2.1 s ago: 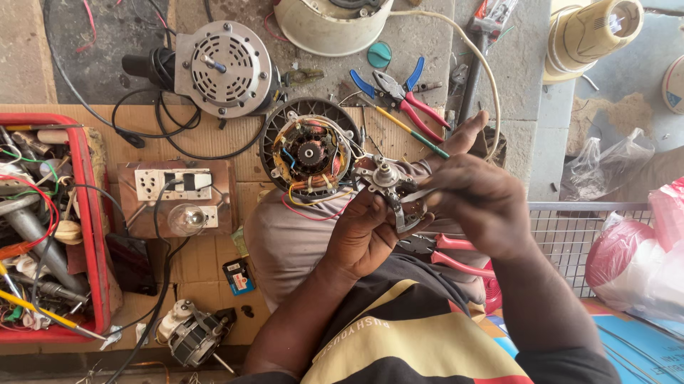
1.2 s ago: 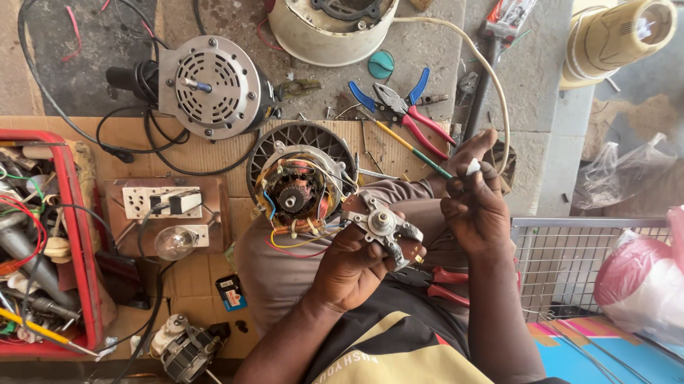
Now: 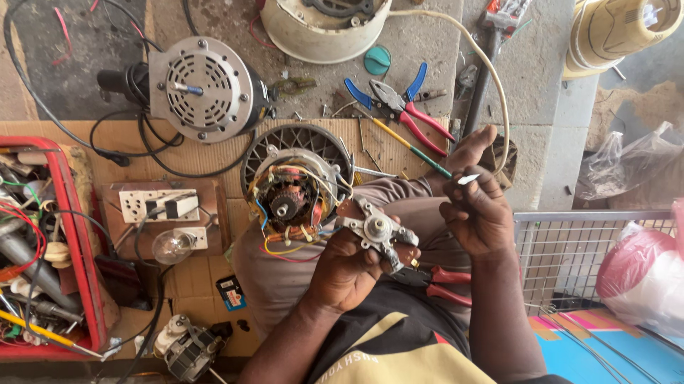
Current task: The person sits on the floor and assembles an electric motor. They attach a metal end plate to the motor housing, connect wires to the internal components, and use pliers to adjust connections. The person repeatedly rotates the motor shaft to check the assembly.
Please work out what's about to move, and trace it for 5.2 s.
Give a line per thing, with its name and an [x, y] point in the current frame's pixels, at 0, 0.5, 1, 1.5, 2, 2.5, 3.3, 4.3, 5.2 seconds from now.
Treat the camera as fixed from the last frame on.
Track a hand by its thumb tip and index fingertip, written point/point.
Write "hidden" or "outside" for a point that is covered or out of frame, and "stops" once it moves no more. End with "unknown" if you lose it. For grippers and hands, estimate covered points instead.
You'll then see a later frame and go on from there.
metal motor end plate: [377, 230] [382, 223] [372, 247] [366, 258] [360, 271] [322, 282] hidden hidden [356, 257]
small thin metal blade: [468, 179] [466, 169] [460, 160] [459, 155] [446, 145] [509, 134] [508, 207] hidden hidden
left hand: [376, 254]/[391, 218] [377, 244]/[384, 223] [347, 257]/[390, 235] [331, 258]/[385, 259] [325, 274]/[371, 253] [293, 283]/[352, 274] unknown
right hand: [475, 184]/[473, 171] [477, 175]/[481, 145] [466, 160]/[464, 143] [463, 160]/[464, 147] [445, 154]/[446, 146] [506, 142]/[509, 135] [509, 196]/[507, 197] [509, 180]/[516, 161] [379, 263]/[350, 223]

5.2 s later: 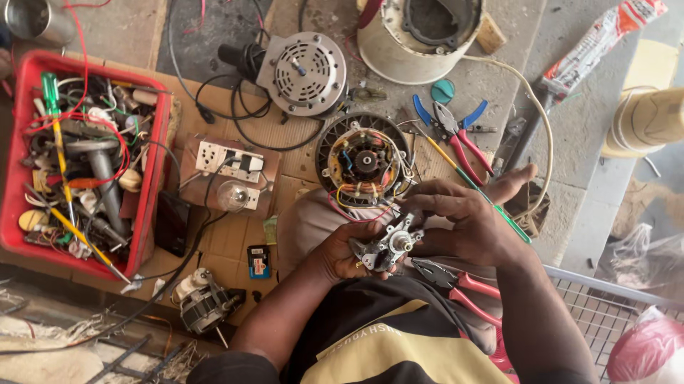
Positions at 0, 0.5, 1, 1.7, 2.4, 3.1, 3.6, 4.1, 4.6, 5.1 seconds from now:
metal motor end plate: [393, 242] [409, 207] [426, 166] [420, 145] [415, 152] [411, 130] [411, 119] [406, 119] [403, 119] [409, 126]
left hand: [372, 220]/[404, 232] [324, 225]/[330, 215] [361, 160]/[356, 144] [350, 161]/[348, 150] [347, 162]/[347, 150] [367, 164]/[367, 151] [374, 132]/[374, 143] [373, 126]/[373, 142] [374, 128]/[376, 141] [337, 134]/[342, 134]
right hand: [416, 248]/[401, 203] [432, 228]/[425, 179] [442, 205]/[443, 179] [443, 178]/[442, 151] [428, 188]/[437, 143] [436, 159]/[437, 138] [435, 148]/[431, 136] [424, 151]/[428, 137] [421, 150]/[427, 137] [431, 163]/[435, 138]

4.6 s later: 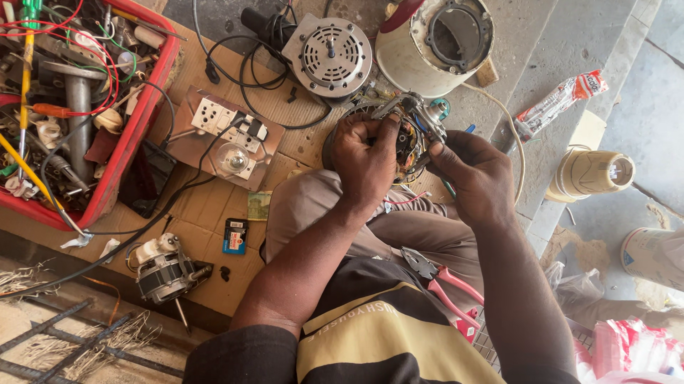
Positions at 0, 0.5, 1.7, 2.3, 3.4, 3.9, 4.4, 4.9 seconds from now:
metal motor end plate: [423, 117] [426, 125] [407, 139] [398, 145] [397, 140] [399, 142] [398, 146] [399, 139]
left hand: [395, 120]/[392, 134] [355, 119]/[359, 120] [354, 145]/[359, 137] [351, 157]/[357, 150] [358, 159]/[359, 139] [363, 158]/[365, 133] [359, 165]/[360, 135] [359, 161]/[358, 139]
right hand: [437, 147]/[437, 139] [442, 161]/[445, 141] [429, 168]/[435, 131] [420, 178]/[424, 139] [417, 180]/[422, 131] [422, 183]/[427, 133] [419, 179]/[428, 134] [422, 174]/[426, 125]

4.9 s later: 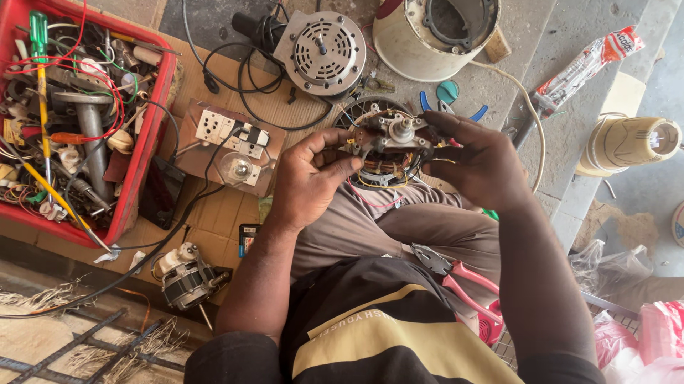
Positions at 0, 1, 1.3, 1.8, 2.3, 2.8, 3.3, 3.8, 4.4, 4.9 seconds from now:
metal motor end plate: [399, 133] [396, 140] [396, 139] [395, 137] [396, 139] [395, 139] [397, 143] [397, 147] [403, 143] [404, 143]
left hand: [358, 161]/[355, 138] [360, 164]/[354, 132] [355, 168]/[349, 132] [370, 188]/[364, 180] [358, 178]/[355, 170] [362, 141]/[358, 125] [367, 97]/[368, 95] [372, 110]/[374, 103] [370, 119]/[374, 112] [404, 194]/[360, 116]
right hand: [427, 167]/[427, 115] [425, 168]/[419, 120] [422, 166]/[421, 120] [421, 165]/[421, 120] [420, 164]/[417, 121] [414, 167]/[413, 118] [409, 162]/[402, 122] [409, 167]/[400, 130] [410, 165]/[407, 127] [415, 165]/[409, 125]

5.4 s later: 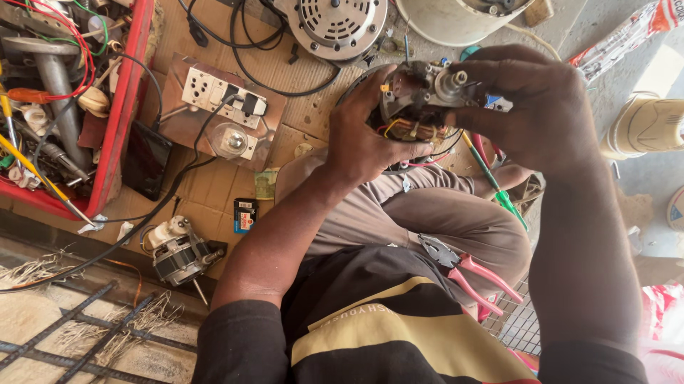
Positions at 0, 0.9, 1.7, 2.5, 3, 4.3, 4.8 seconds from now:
metal motor end plate: [446, 85] [453, 76] [421, 127] [426, 121] [428, 118] [449, 105] [443, 106]
open motor with copper windings: [411, 117] [419, 112] [394, 142] [386, 143] [397, 144] [398, 143] [392, 145]
left hand: [430, 148]/[395, 65] [437, 139]/[404, 56] [400, 177]/[367, 84] [421, 107]/[411, 96] [412, 107]/[406, 98] [437, 130]/[440, 73] [428, 134]/[428, 76]
right hand: [452, 122]/[462, 69] [474, 87]/[470, 53] [422, 146]/[412, 104] [460, 134]/[457, 108] [451, 142]/[447, 104] [462, 119]/[455, 108] [452, 122]/[447, 112]

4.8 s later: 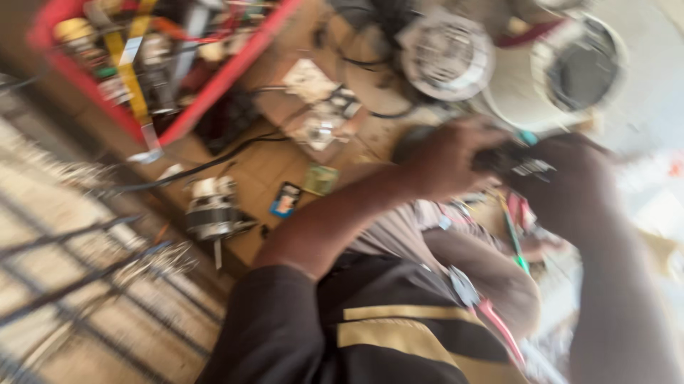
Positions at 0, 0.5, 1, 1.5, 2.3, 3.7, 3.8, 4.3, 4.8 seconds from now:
metal motor end plate: [513, 163] [495, 166] [506, 169] [499, 175] [496, 167] [522, 160] [524, 160] [517, 164] [493, 167]
open motor with copper windings: [470, 176] [477, 175] [475, 169] [474, 178] [475, 180] [458, 160] [457, 158] [470, 169] [475, 179]
red-handled pliers: [516, 208] [516, 208] [518, 205] [526, 190] [518, 215] [526, 204] [530, 205] [547, 216] [501, 311]
left hand: [494, 181]/[512, 134] [476, 186]/[497, 140] [501, 193]/[516, 149] [488, 198]/[505, 156] [492, 180]/[506, 155] [522, 180]/[537, 145] [525, 179]/[540, 144] [518, 180]/[530, 143] [482, 177]/[501, 152]
right hand: [513, 180]/[512, 170] [569, 185]/[568, 197] [494, 194]/[513, 197] [516, 207]/[526, 193] [518, 230]/[539, 196] [543, 217]/[562, 181] [545, 217]/[565, 180] [557, 239]/[566, 206] [503, 338]/[497, 314]

